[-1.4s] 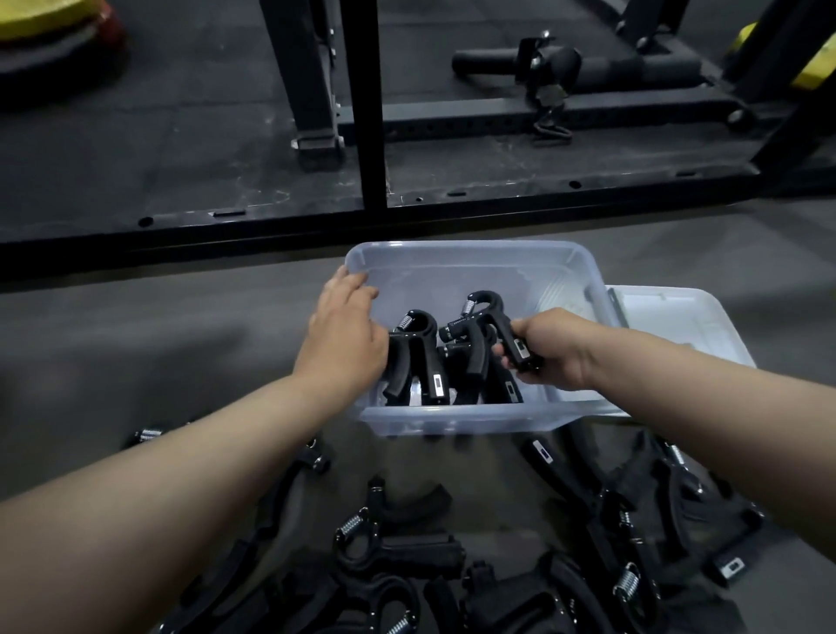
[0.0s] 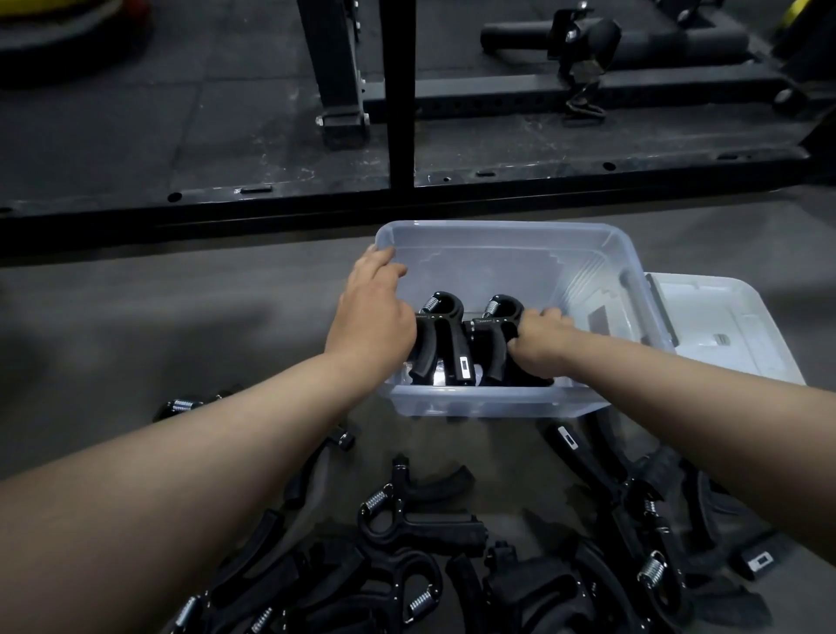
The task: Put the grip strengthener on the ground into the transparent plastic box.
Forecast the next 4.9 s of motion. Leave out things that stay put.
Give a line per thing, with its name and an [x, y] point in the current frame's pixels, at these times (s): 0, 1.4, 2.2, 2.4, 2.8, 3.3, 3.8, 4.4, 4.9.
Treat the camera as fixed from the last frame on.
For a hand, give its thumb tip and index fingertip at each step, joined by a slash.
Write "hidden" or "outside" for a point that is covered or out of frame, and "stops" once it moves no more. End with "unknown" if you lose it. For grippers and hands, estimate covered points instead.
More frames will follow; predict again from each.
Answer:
transparent plastic box: [517, 318] [514, 320] [505, 317] [505, 317] [516, 316] [525, 315] [525, 316] [514, 317] [493, 319]
black grip strengthener: [327, 444] [315, 423] [322, 216] [402, 227] [463, 312] [435, 331] [436, 332] [434, 323] [434, 323]
black grip strengthener: [193, 412] [193, 412] [193, 412] [193, 412] [193, 412] [193, 412] [193, 412] [193, 412] [194, 436]
left hand: [388, 298]/[400, 260] [322, 451]/[301, 405] [336, 247]/[358, 243] [418, 252]/[418, 258] [376, 293]/[390, 256] [375, 298]/[392, 270] [375, 296]/[392, 268] [343, 325]/[329, 297] [221, 413]/[195, 390]
right hand: [513, 340]/[526, 325] [350, 315]/[366, 257] [397, 245]/[372, 248] [428, 255]/[423, 244] [481, 322]/[492, 347] [450, 327]/[465, 333] [447, 344]/[467, 328] [340, 299]/[358, 258] [342, 315]/[357, 268]

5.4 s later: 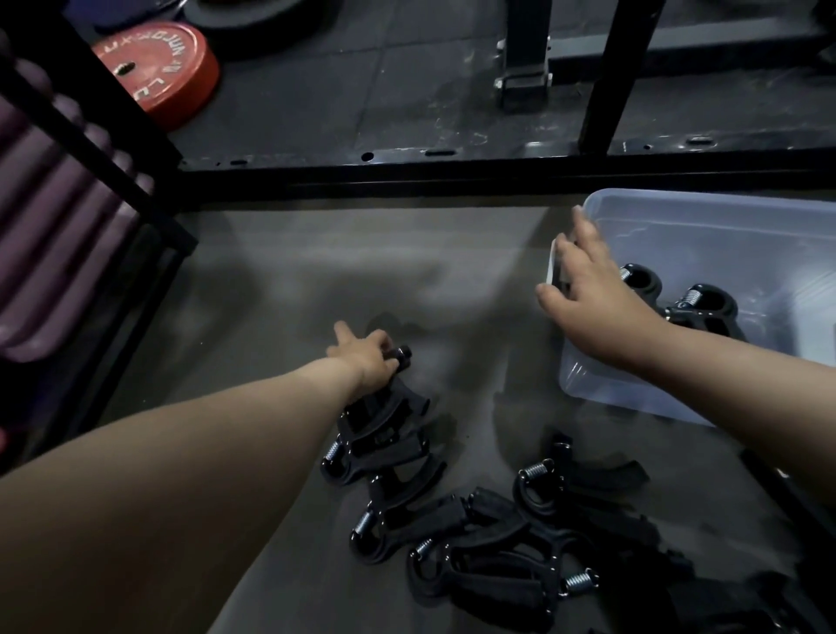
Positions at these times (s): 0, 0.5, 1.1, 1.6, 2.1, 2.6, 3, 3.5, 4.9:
transparent plastic box: [725, 307] [756, 309] [776, 306] [774, 310] [777, 310] [776, 309] [778, 311] [784, 311] [763, 323]
black grip strengthener: [384, 375] [430, 386] [503, 162] [809, 139] [748, 317] [729, 324] [733, 326] [722, 329] [740, 355]
left hand: [396, 359]/[387, 348] [456, 371]/[442, 360] [494, 100]/[483, 117] [717, 101]/[704, 148] [621, 294]/[626, 243] [615, 295]/[622, 257] [615, 296]/[622, 258] [608, 287]/[617, 235] [569, 299]/[593, 262]
right hand: [540, 284]/[557, 239] [543, 283]/[558, 238] [526, 284]/[569, 199] [779, 183]/[786, 143] [758, 304]/[746, 325] [745, 334]/[744, 330] [756, 333]/[745, 332] [748, 335]/[746, 323] [661, 335]/[647, 310]

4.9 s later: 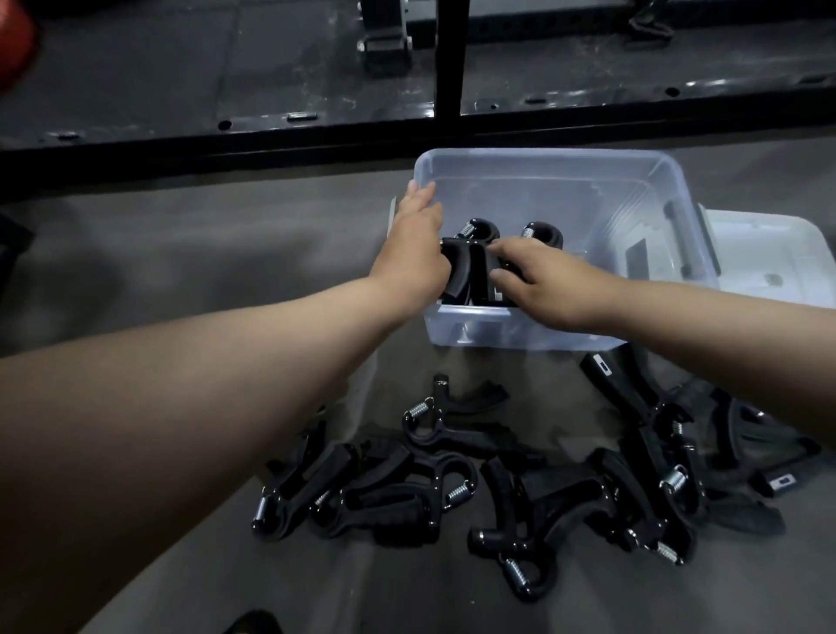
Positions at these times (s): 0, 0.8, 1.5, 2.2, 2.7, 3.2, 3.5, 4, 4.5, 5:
transparent plastic box: [559, 247] [554, 269] [553, 263] [552, 253] [554, 253] [554, 248] stops
black grip strengthener: [555, 494] [555, 494] [539, 436] [464, 411] [448, 413] [543, 255] [497, 245] [467, 261] stops
left hand: [420, 247]/[440, 212] [417, 282]/[426, 252] [414, 261]/[423, 216] [417, 256]/[431, 223] [410, 251]/[424, 200] [414, 223]/[407, 183] [406, 223]/[402, 187] [405, 224]/[394, 191] stops
right hand: [493, 268]/[486, 250] [577, 444]/[541, 404] [530, 397]/[525, 381] [539, 436]/[513, 432] [449, 425]/[463, 388] [568, 245]/[546, 223] [510, 222]/[513, 246] [472, 258]/[500, 224] [481, 258]/[490, 248] [470, 275]/[493, 232]

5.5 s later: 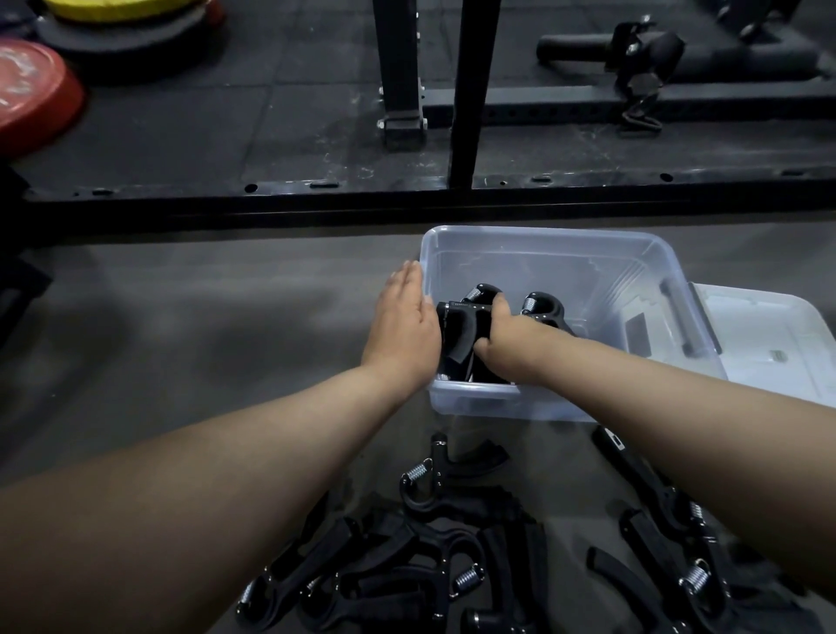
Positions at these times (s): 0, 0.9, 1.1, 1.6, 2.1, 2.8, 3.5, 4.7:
transparent plastic box: [566, 323] [550, 323] [548, 322] [553, 323] [554, 323] [556, 324] [560, 323] [565, 324]
black grip strengthener: hidden [657, 476] [643, 481] [571, 497] [549, 504] [604, 308] [555, 335] [556, 337]
right hand: [483, 338]/[503, 290] [624, 472]/[635, 449] [603, 474]/[603, 448] [578, 544]/[559, 528] [532, 510]/[577, 501] [599, 312]/[595, 316] [576, 342]/[569, 346] [458, 345]/[455, 301]

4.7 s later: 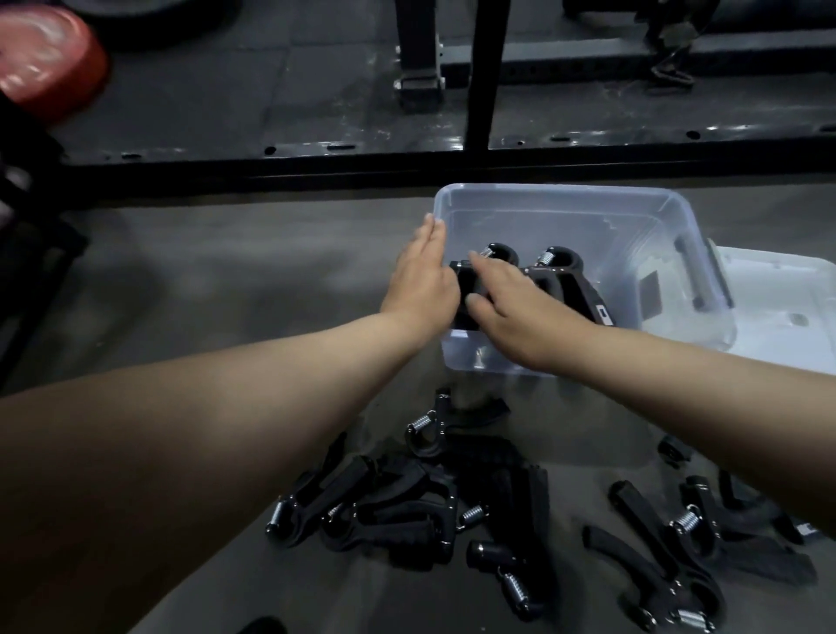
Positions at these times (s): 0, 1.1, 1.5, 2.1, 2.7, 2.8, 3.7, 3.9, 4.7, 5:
black grip strengthener: [324, 464] [304, 426] [324, 294] [497, 222] [516, 236] [535, 214] [498, 278] stops
left hand: [437, 264]/[435, 219] [322, 446]/[321, 386] [332, 281]/[318, 294] [508, 212]/[483, 211] [484, 173]/[494, 197] [463, 191]/[475, 196] [435, 261]/[454, 233] [437, 257]/[452, 224] stops
right hand: [470, 295]/[469, 255] [414, 286]/[429, 233] [414, 285]/[429, 232] [558, 154]/[523, 167] [535, 269]/[531, 229] [548, 225]/[546, 228] [512, 283]/[530, 279] [503, 280]/[524, 279] [503, 309]/[523, 291] [504, 289]/[525, 270]

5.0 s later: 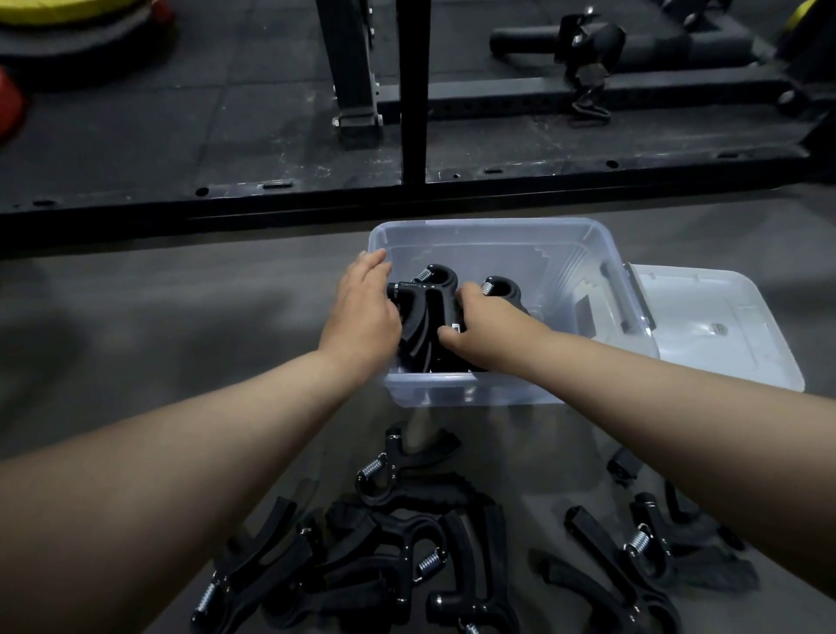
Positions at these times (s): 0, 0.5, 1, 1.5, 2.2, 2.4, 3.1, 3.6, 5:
black grip strengthener: [653, 468] [653, 468] [653, 468] [680, 452] [577, 477] [519, 512] [491, 502] [536, 339] [500, 316]
left hand: [375, 294]/[383, 256] [374, 298]/[378, 249] [385, 305]/[396, 255] [382, 312]/[393, 271] [384, 310]/[393, 267] [381, 310]/[392, 270] [375, 312]/[391, 259] [377, 311]/[385, 253] [374, 311]/[384, 256]
right hand: [440, 325]/[461, 304] [463, 323]/[472, 316] [558, 531]/[515, 496] [594, 464]/[609, 449] [560, 496]/[564, 438] [540, 470]/[530, 453] [515, 507]/[521, 480] [564, 355]/[559, 350] [527, 311]/[524, 294]

